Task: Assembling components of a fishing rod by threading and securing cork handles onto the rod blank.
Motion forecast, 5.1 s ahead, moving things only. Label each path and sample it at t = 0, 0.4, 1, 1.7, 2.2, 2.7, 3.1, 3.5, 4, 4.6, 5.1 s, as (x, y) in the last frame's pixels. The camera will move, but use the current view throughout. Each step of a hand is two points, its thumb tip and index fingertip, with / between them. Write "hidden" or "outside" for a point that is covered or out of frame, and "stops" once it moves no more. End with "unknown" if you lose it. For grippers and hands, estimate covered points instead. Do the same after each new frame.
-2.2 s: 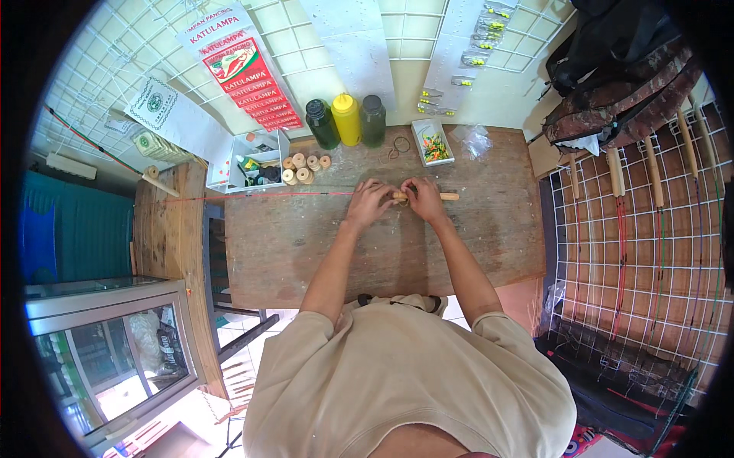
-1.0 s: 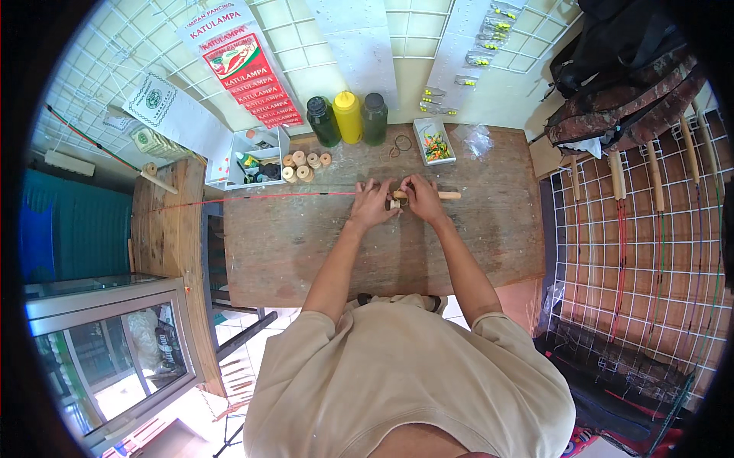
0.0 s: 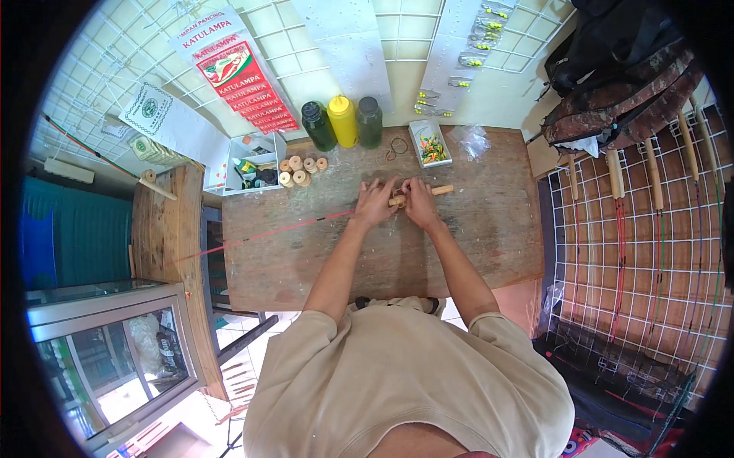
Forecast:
small wooden spool: (398, 200) (400, 204) (399, 203) (389, 201) (410, 185) (426, 174) (414, 172) (409, 171) (410, 168) (409, 159) (408, 167)
left hand: (395, 208)/(396, 176) (395, 207)/(395, 179) (387, 198)/(389, 191) (381, 196)/(383, 184) (389, 204)/(388, 193) (375, 189)/(376, 184) (400, 185)/(395, 161) (395, 183)/(395, 177) (391, 184)/(390, 178) (394, 186)/(395, 180) (385, 184)/(386, 179)
right hand: (407, 191)/(406, 187) (411, 189)/(412, 180) (414, 180)/(414, 176) (391, 211)/(394, 194) (413, 191)/(409, 177) (424, 177)/(425, 163) (414, 177)/(415, 160) (409, 177)/(412, 159) (409, 172)/(416, 155) (406, 164)/(411, 147) (405, 173)/(408, 154)

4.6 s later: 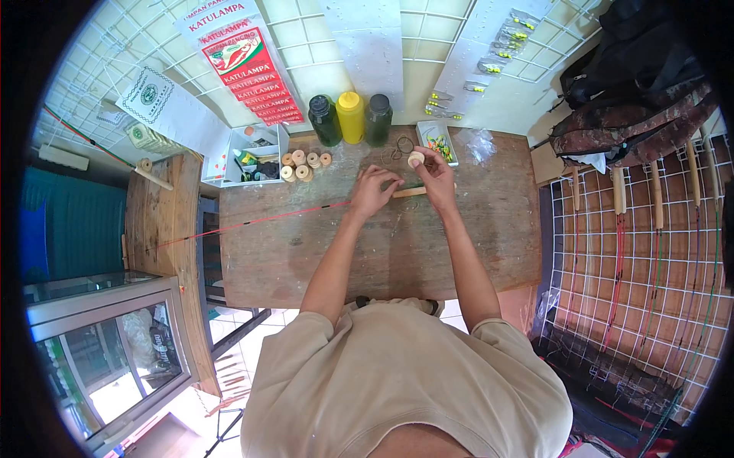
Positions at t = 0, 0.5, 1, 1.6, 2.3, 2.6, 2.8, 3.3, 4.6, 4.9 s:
red fishing rod with wooden handle: (318, 207) (318, 207) (318, 207) (317, 205) (316, 206) (316, 205) (316, 204) (318, 205) (310, 185) (311, 187)
small wooden spool: (415, 159) (413, 167) (417, 165) (421, 168) (420, 178) (421, 177) (417, 176) (410, 180) (398, 192) (397, 197)
left hand: (398, 185)/(399, 180) (389, 183)/(390, 179) (388, 184)/(387, 178) (398, 189)/(397, 185) (389, 193)/(389, 189) (385, 194)/(385, 190) (384, 195)/(384, 191) (403, 192)/(401, 172) (393, 201)/(395, 189) (392, 205)/(395, 195)
right hand: (412, 164)/(418, 148) (410, 173)/(414, 154) (414, 166)/(417, 155) (419, 171)/(419, 158) (421, 181)/(422, 165) (419, 176)/(417, 166) (416, 177)/(418, 165) (416, 182)/(413, 173) (414, 189)/(408, 177) (411, 193)/(405, 181)

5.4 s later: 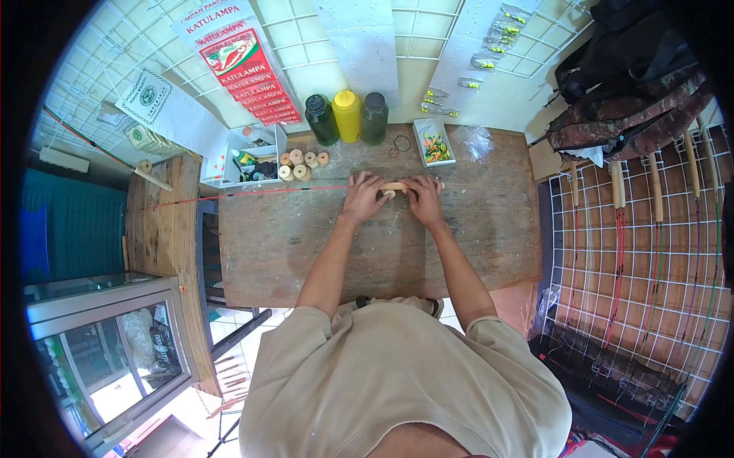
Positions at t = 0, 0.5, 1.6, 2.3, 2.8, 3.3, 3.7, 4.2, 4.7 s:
right hand: (407, 192)/(401, 181) (406, 193)/(400, 182) (411, 196)/(411, 186) (412, 202)/(415, 197) (404, 189)/(403, 186) (400, 187)/(399, 183) (402, 189)/(401, 184) (403, 188)/(399, 181) (399, 183)/(398, 178)

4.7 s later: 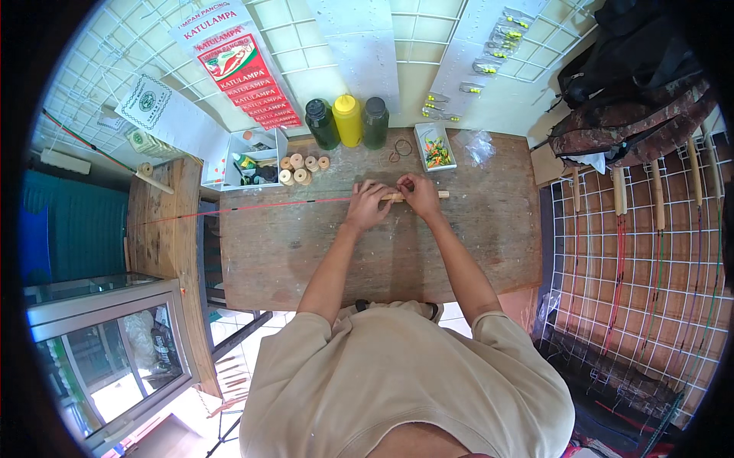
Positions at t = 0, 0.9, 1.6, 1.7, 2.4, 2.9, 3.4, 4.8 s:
red fishing rod with wooden handle: (312, 200) (313, 200) (314, 196) (313, 196) (311, 195) (309, 191) (312, 187) (320, 184)
small wooden spool: (396, 198) (395, 199) (398, 198) (397, 197) (395, 199) (399, 184) (403, 177) (407, 179)
left hand: (388, 205)/(393, 192) (391, 205)/(392, 191) (391, 207)/(392, 190) (390, 207)/(391, 191) (391, 206)/(390, 192) (393, 189)/(391, 174) (397, 182)/(394, 166) (399, 183)/(396, 167)
right hand: (400, 188)/(399, 182) (403, 201)/(401, 192) (404, 205)/(402, 191) (404, 206)/(402, 191) (401, 206)/(401, 192) (409, 193)/(414, 186) (405, 181)/(411, 177) (411, 185)/(416, 182)

